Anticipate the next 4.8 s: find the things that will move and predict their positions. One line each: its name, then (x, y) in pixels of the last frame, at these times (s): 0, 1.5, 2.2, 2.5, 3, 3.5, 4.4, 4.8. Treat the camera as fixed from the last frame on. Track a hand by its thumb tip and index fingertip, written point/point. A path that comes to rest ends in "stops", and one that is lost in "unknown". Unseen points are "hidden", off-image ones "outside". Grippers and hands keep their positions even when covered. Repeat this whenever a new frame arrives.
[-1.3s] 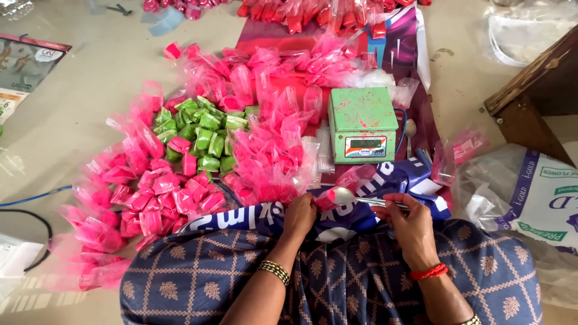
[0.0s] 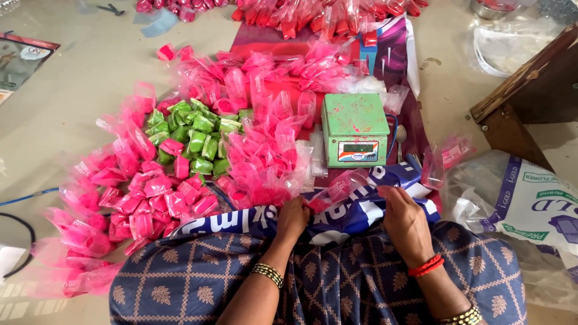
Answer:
metal spoon: (377, 187) (355, 197) (383, 183) (380, 178) hidden hidden hidden hidden
clear pouch of pink powder: (344, 186) (344, 186) (344, 186) (344, 186) (344, 186) (351, 177) (358, 99) (361, 98)
left hand: (306, 207)/(304, 204) (308, 207)/(305, 201) (307, 209)/(305, 202) (308, 211)/(304, 205) (306, 212)/(305, 209) (350, 181)/(349, 170) (356, 97)/(350, 89) (359, 97)/(361, 76)
right hand: (390, 198)/(383, 188) (382, 198)/(377, 195) (407, 190)/(402, 182) (401, 194)/(397, 184) (365, 214)/(357, 206) (356, 213)/(354, 206) (345, 226)/(342, 211) (348, 216)/(347, 205)

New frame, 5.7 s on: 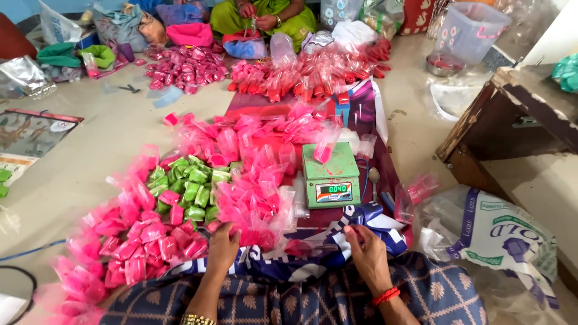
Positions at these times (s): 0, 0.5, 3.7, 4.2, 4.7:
clear pouch of pink powder: (324, 150) (324, 150) (289, 149) hidden hidden
clear pouch of pink powder: hidden hidden hidden (310, 232) (304, 211)
left hand: (239, 230)/(233, 223) (253, 230)/(252, 223) (274, 141)/(281, 134) (294, 228)/(306, 214) (262, 223)/(259, 209)
right hand: (345, 228)/(350, 230) (356, 228)/(357, 232) (359, 247)/(353, 248) (309, 237)/(310, 219) (304, 203)/(302, 199)

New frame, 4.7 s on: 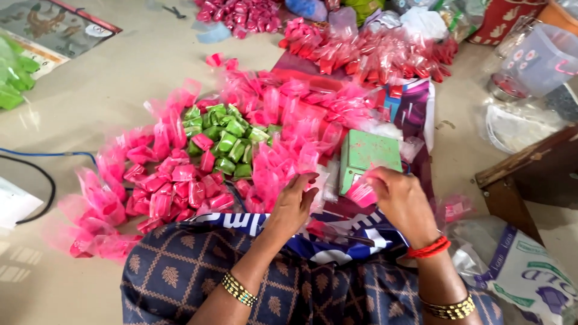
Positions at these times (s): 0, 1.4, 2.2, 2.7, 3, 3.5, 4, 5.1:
metal spoon: hidden (343, 238) (343, 238) (343, 238) (343, 238) (343, 238) (343, 238) (351, 221)
clear pouch of pink powder: (364, 190) (349, 205) (337, 211) (337, 213) (342, 208) (379, 146) (386, 144) (386, 144)
left hand: (317, 190)/(317, 175) (302, 195)/(304, 180) (302, 195)/(303, 182) (302, 196)/(303, 183) (302, 197)/(304, 184) (302, 196)/(304, 182) (303, 197)/(305, 184) (304, 228)/(306, 224)
right hand: (367, 183)/(365, 179) (362, 196)/(363, 194) (343, 210)/(345, 203) (343, 216)/(344, 206) (354, 199)/(353, 197) (390, 138)/(388, 136) (370, 204)/(371, 200) (365, 230)/(363, 224)

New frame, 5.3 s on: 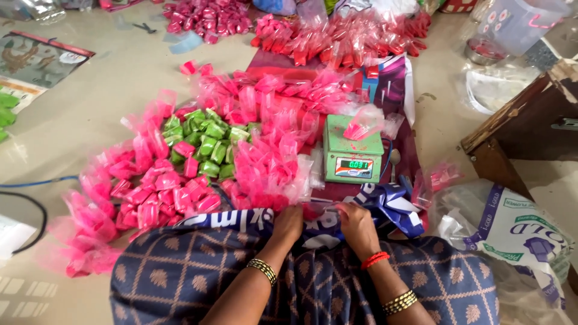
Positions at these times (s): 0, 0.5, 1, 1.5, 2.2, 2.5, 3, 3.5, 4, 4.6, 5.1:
metal spoon: (329, 204) (333, 200) (333, 201) (326, 210) (332, 210) (331, 209) (340, 213) (364, 201) (404, 126) (382, 125) (385, 122)
clear pouch of pink powder: (315, 212) (310, 207) (312, 203) (306, 202) (308, 201) (306, 200) (311, 203) stops
left hand: (296, 214)/(298, 212) (300, 207)/(301, 203) (301, 195)/(300, 192) (295, 196)/(295, 189) (294, 196)/(292, 193) (292, 196)/(291, 193) (292, 198)/(290, 196) (285, 202)/(284, 199) (285, 202)/(285, 197) (288, 207)/(287, 205) (287, 206)/(286, 203)
right hand: (342, 212)/(338, 205) (349, 207)/(344, 199) (358, 209)/(353, 198) (353, 214)/(350, 207) (360, 218)/(356, 210) (359, 218)/(356, 211) (367, 221)/(362, 216) (399, 215)/(394, 210) (432, 140)/(430, 138) (400, 133)/(398, 127) (407, 137)/(405, 132)

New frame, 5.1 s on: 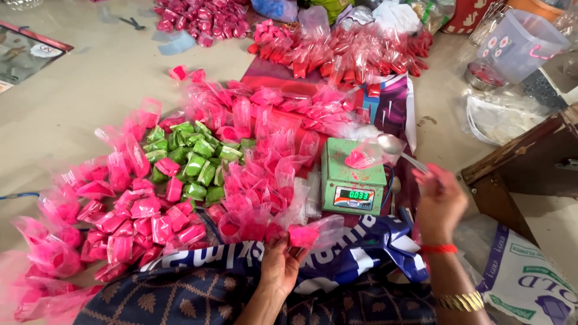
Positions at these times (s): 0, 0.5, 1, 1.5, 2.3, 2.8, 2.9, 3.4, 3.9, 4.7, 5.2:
metal spoon: (406, 157) (391, 251) (359, 270) (353, 270) (349, 273) (350, 275) (350, 275) (366, 268) (347, 269) (396, 229) (422, 161)
clear pouch of pink powder: (310, 236) (312, 237) (316, 243) (314, 244) (313, 245) (317, 251) (317, 251) (316, 246) (314, 248) (311, 231) (316, 235)
left hand: (285, 236)/(284, 233) (289, 237)/(290, 232) (296, 239)/(296, 236) (304, 240)/(303, 231) (301, 238)/(302, 232) (303, 240)/(305, 234) (303, 240)/(306, 234) (294, 238)/(295, 231) (302, 242)/(300, 233) (289, 234)/(285, 225) (291, 235)/(289, 227)
right hand: (429, 175)/(426, 169) (432, 274)/(429, 260) (387, 288)/(385, 275) (382, 288)/(381, 276) (378, 288)/(374, 277) (379, 290)/(374, 278) (380, 288)/(374, 278) (399, 284)/(392, 274) (375, 281)/(371, 273) (436, 253)/(432, 245) (450, 172)/(447, 169)

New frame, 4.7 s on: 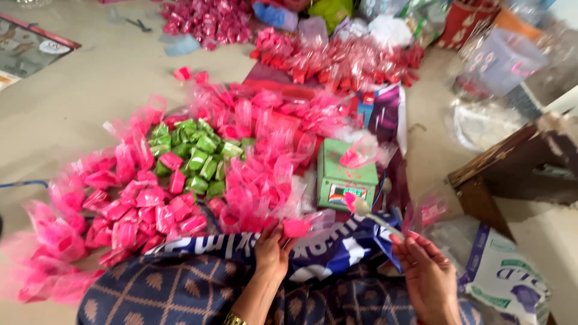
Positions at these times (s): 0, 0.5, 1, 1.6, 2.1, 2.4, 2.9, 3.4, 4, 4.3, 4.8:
metal spoon: (379, 221) (405, 160) (390, 159) (381, 198) (370, 247) (354, 253) (347, 254) (345, 255) (363, 249) (402, 201) (399, 161)
clear pouch of pink powder: (302, 227) (306, 231) (306, 232) (309, 233) (308, 235) (311, 235) (316, 237) (314, 238) (310, 234) (306, 233) (306, 232)
left hand: (280, 228)/(277, 220) (282, 230)/(280, 223) (283, 231)/(282, 226) (286, 232)/(286, 226) (286, 232)/(285, 226) (290, 231)/(289, 223) (296, 227)/(297, 222) (296, 227)/(300, 223) (289, 227)/(289, 223) stops
right hand: (415, 243)/(412, 236) (429, 170)/(427, 168) (409, 163)/(407, 160) (400, 172)/(399, 165) (401, 259)/(400, 249) (383, 267)/(382, 256) (372, 271)/(370, 261) (372, 268)/(368, 258) (400, 266)/(394, 259) (437, 223)/(433, 217) (421, 165)/(419, 164)

